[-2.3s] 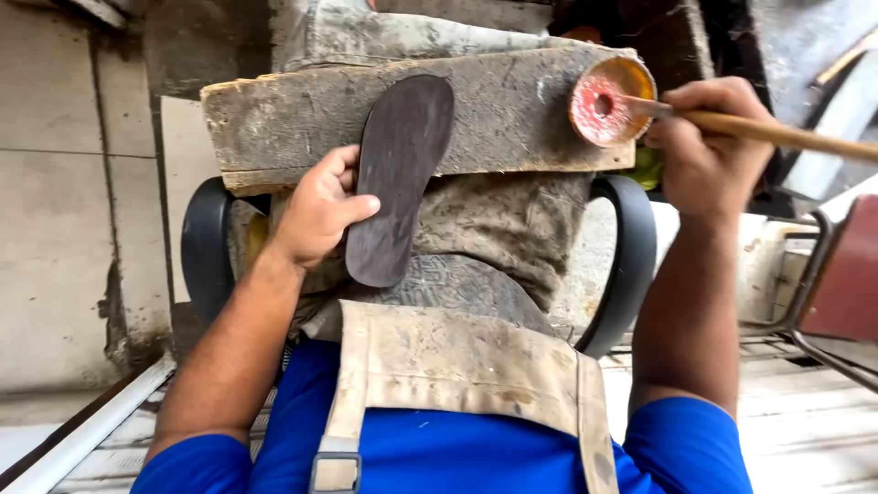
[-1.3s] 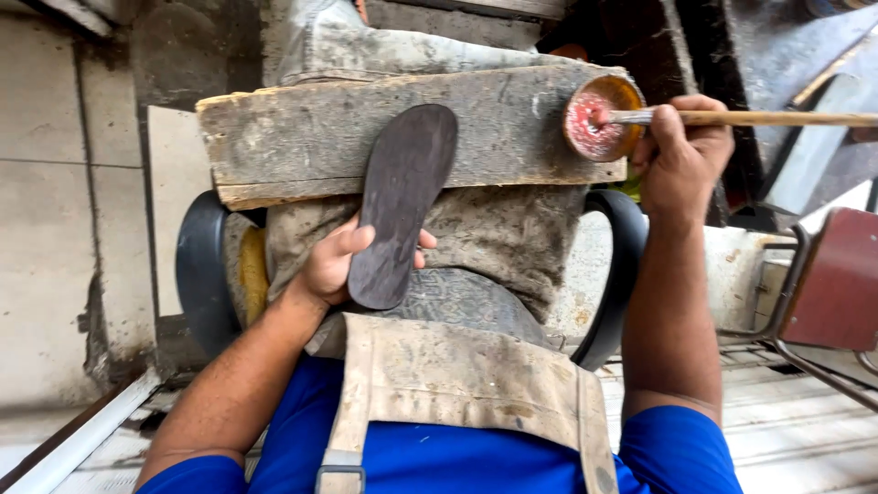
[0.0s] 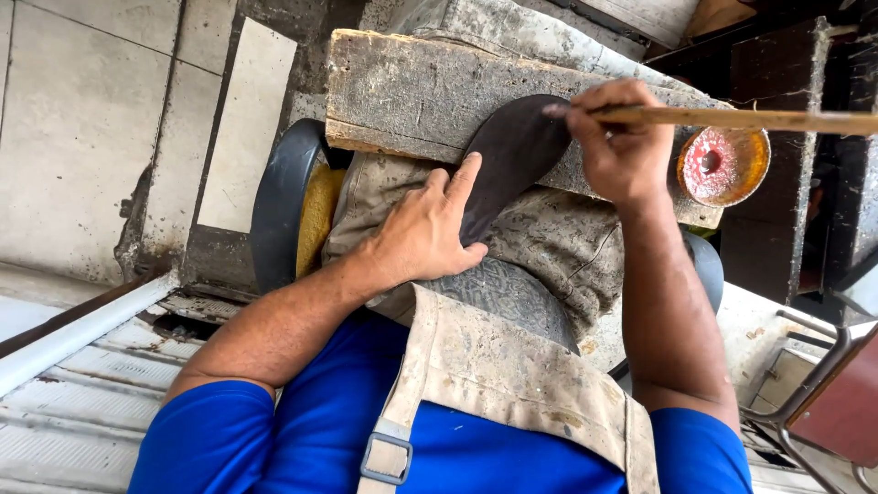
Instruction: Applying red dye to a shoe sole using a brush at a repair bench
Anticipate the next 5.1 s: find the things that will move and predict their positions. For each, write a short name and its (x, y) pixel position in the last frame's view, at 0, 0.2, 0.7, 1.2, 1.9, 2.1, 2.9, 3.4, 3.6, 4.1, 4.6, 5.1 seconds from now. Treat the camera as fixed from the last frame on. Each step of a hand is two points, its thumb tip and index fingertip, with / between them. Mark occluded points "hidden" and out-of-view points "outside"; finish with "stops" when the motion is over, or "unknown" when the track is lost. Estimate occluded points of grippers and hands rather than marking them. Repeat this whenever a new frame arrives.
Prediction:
dark shoe sole: (502, 167) (503, 168) (503, 167) (484, 158) (472, 133) (476, 133) (484, 150) (481, 136) (517, 116) (481, 125) stops
long wooden-handled brush: (713, 118) (720, 159) (716, 155) (727, 120) (713, 87) (726, 145) (716, 96) outside outside (852, 211) (844, 193) outside
left hand: (486, 250)/(474, 152) (482, 247)/(474, 153) (475, 244)/(474, 150) (430, 207)/(462, 135) (415, 182)/(458, 114) (416, 194)/(453, 115) (447, 224)/(459, 140) (458, 207)/(466, 123) (534, 184)/(542, 67) (685, 210)/(729, 91) (680, 204)/(732, 97) (685, 206)/(730, 105)
right hand: (571, 114)/(586, 108) (585, 126)/(594, 131) (583, 141)/(598, 137) (597, 107)/(617, 109) (578, 100)/(584, 107) (576, 153)/(590, 156) (579, 108)/(592, 110) (807, 141)/(827, 144) (763, 145)/(790, 151) (746, 151)/(763, 156) (740, 155)/(762, 152) (779, 156)/(805, 163)

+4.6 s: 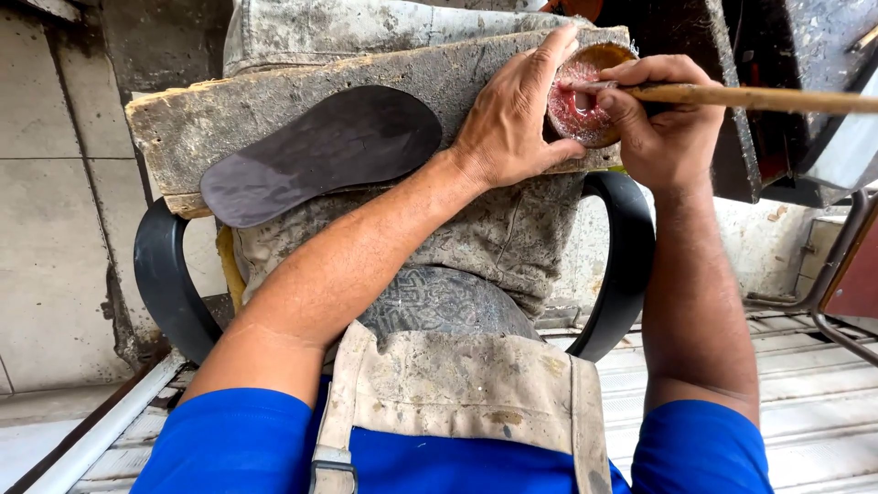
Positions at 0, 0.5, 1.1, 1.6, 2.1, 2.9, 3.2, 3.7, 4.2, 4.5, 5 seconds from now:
dark shoe sole: (322, 152) (322, 152) (322, 152) (343, 160) (352, 218) (364, 212) (365, 211) (358, 217) (364, 215) (373, 213) (375, 209)
long wooden-handled brush: (724, 96) (770, 62) (767, 73) (524, 66) (460, 99) (466, 80) (449, 73) (430, 125) (481, 191) (460, 85) (509, 53)
left hand: (579, 152)/(569, 25) (586, 151)/(571, 35) (595, 203)/(561, 26) (338, 242)/(303, 171) (352, 286)/(353, 225) (302, 224)/(383, 233) (293, 223)/(385, 231) (282, 217)/(377, 230) (301, 222)/(377, 222) (290, 220)/(384, 230) (292, 216)/(385, 229)
right hand: (604, 87)/(624, 77) (651, 71)/(679, 71) (783, 52)/(766, 70) (405, 93)/(431, 88) (339, 127)/(364, 115) (376, 94)/(391, 102) (352, 94)/(372, 99) (323, 209)/(330, 202) (324, 193)/(342, 198) (349, 83)/(371, 84) (391, 55)/(410, 57)

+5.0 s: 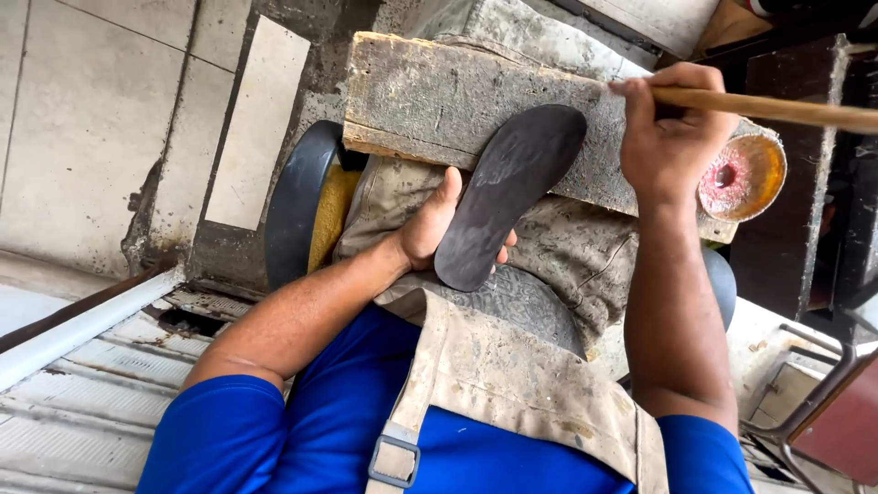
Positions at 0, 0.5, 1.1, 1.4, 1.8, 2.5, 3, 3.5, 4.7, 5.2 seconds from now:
dark shoe sole: (503, 195) (493, 196) (494, 189) (508, 146) (503, 141) (503, 141) (503, 141) (500, 144) (520, 174) (520, 175)
long wooden-handled brush: (748, 106) (646, 159) (840, 159) outside outside outside outside (737, 152) (759, 85) (780, 120)
left hand: (451, 171)/(517, 214) (448, 176)/(514, 195) (462, 173)/(513, 201) (522, 170)/(477, 113) (693, 242)/(765, 119) (693, 212)/(748, 125) (657, 259)/(762, 111) (432, 216)/(416, 155) (477, 164)/(527, 212) (477, 166)/(525, 210)
right hand: (631, 71)/(654, 79) (489, 181)/(505, 187) (725, 79)/(738, 97) (787, 181)/(814, 186) (757, 182)/(774, 187) (751, 174)/(768, 183) (804, 174)/(819, 185) (647, 104)/(613, 127) (612, 91)/(629, 83) (648, 80)/(671, 90)

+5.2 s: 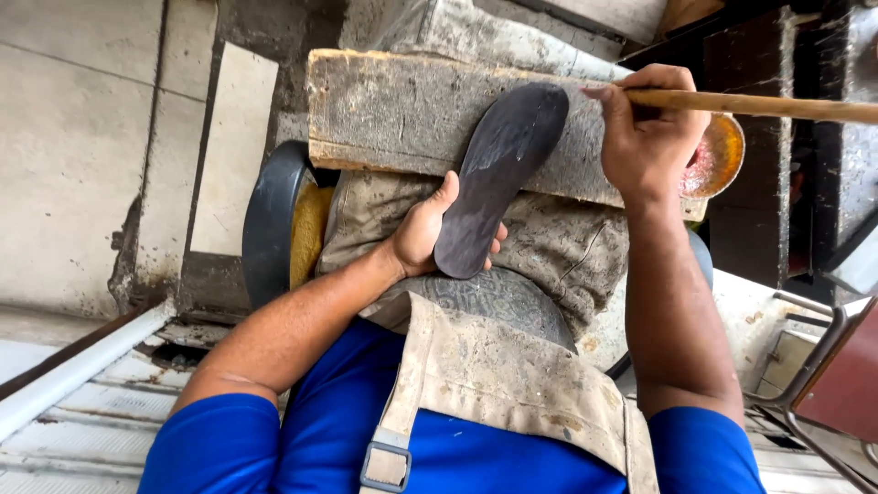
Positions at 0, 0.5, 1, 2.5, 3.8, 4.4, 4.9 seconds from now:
long wooden-handled brush: (733, 103) (719, 68) (679, 135) (705, 59) (675, 128) (698, 130) (682, 123)
right hand: (603, 76)/(626, 84) (592, 76)/(605, 74) (567, 133)/(581, 133) (581, 55)/(603, 57) (578, 123)/(588, 127) (560, 123)/(572, 128) (536, 161)/(544, 169)

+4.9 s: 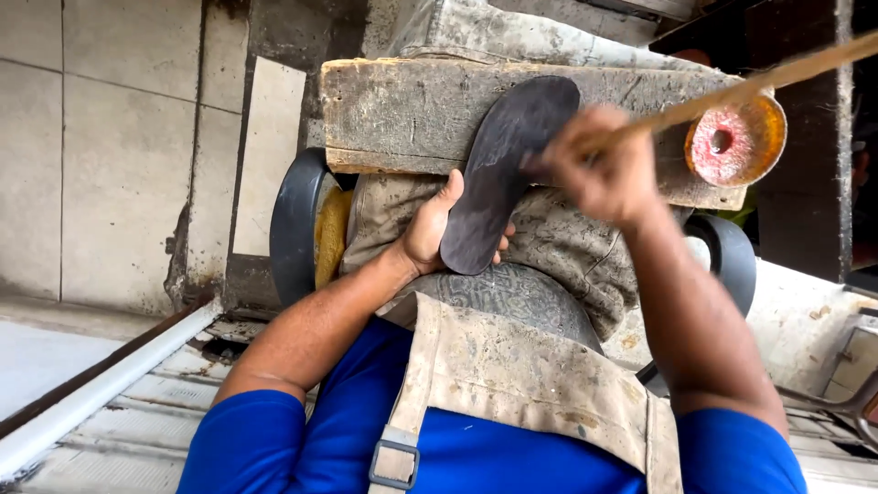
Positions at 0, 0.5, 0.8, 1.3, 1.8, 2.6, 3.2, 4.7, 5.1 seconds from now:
dark shoe sole: (501, 173) (507, 151) (512, 111) (515, 109) (515, 109) (515, 109) (515, 109) (503, 123) (505, 125)
long wooden-handled brush: (702, 104) (877, 178) outside outside outside outside (698, 119) (692, 135) (649, 101)
left hand: (452, 169)/(507, 216) (490, 175)/(510, 170) (507, 156)/(464, 111) (710, 180)/(762, 79) (690, 187)/(757, 88) (697, 199)/(746, 81) (462, 230)/(419, 185) (456, 203)/(455, 200) (456, 204)/(455, 201)
right hand: (547, 154)/(556, 162) (769, 141)/(792, 151) (775, 135)/(787, 136) (771, 141)/(779, 149) (753, 141)/(763, 144) (788, 138)/(801, 149) (593, 125)/(622, 118) (560, 109)/(569, 126) (525, 138)/(533, 145)

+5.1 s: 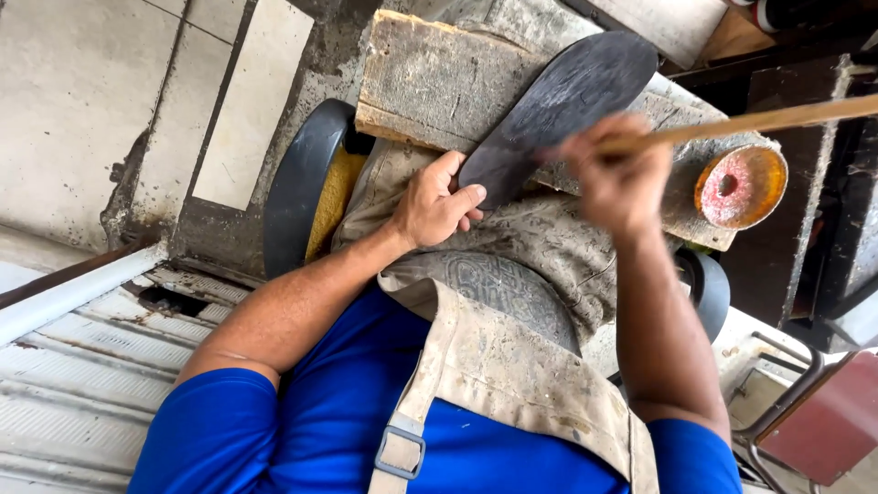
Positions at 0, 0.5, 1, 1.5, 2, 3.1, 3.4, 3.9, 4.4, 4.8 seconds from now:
dark shoe sole: (549, 121) (537, 112) (538, 112) (544, 118) (545, 118) (546, 120) (533, 119) (530, 121) (542, 113) (547, 87)
long wooden-handled brush: (711, 129) (687, 140) (690, 59) (708, 185) (693, 253) (729, 157) (710, 147) (713, 173) (714, 70) outside
left hand: (481, 189)/(478, 186) (480, 188)/(479, 185) (479, 190)/(482, 183) (477, 187)/(480, 180) (480, 189)/(481, 180) (476, 188)/(481, 177) (475, 189)/(477, 184) (475, 184)/(476, 183) (479, 185)/(476, 186) (500, 39)/(498, 14)
right hand: (575, 137)/(585, 146) (522, 122)/(535, 130) (529, 131)/(549, 126) (559, 147)/(573, 161) (590, 141)/(590, 170) (549, 162)/(569, 170) (542, 112)/(562, 139) (552, 97)/(562, 107) (619, 12)/(628, 21) outside

